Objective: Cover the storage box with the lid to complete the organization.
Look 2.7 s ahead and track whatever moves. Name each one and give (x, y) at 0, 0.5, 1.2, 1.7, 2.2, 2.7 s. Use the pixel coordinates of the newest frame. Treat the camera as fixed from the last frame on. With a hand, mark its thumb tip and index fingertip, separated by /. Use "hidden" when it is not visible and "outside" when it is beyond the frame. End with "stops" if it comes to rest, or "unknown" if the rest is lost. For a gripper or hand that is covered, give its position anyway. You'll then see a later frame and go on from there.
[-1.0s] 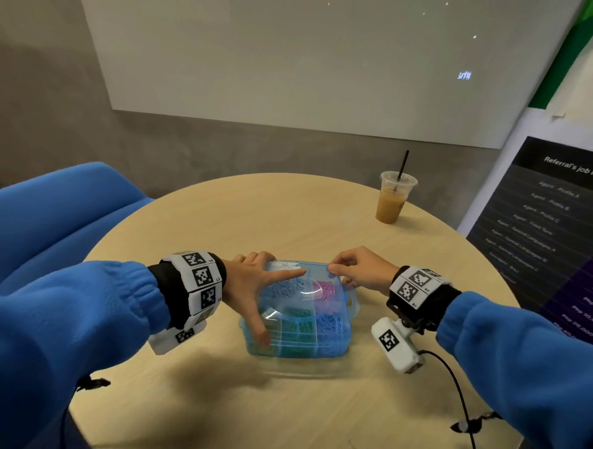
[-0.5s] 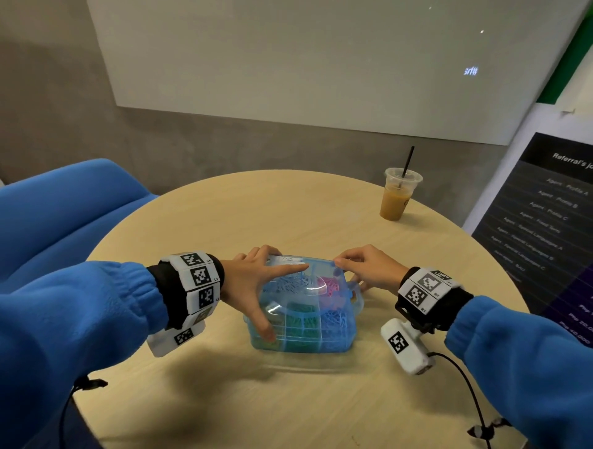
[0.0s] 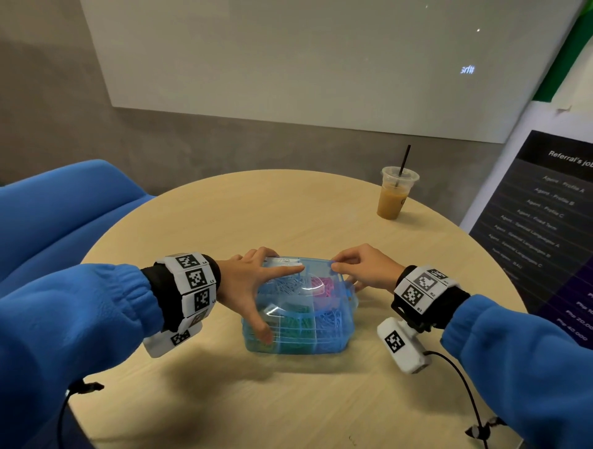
left hand: (272, 340)/(304, 265) (253, 349)/(295, 292) (251, 336)/(267, 290) (263, 273)/(244, 273) (263, 291)/(239, 306) (260, 293)/(239, 299)
right hand: (333, 263)/(329, 265) (319, 277)/(319, 261) (317, 275)/(315, 262) (328, 289)/(349, 297) (332, 296)/(353, 307) (332, 297)/(342, 306)

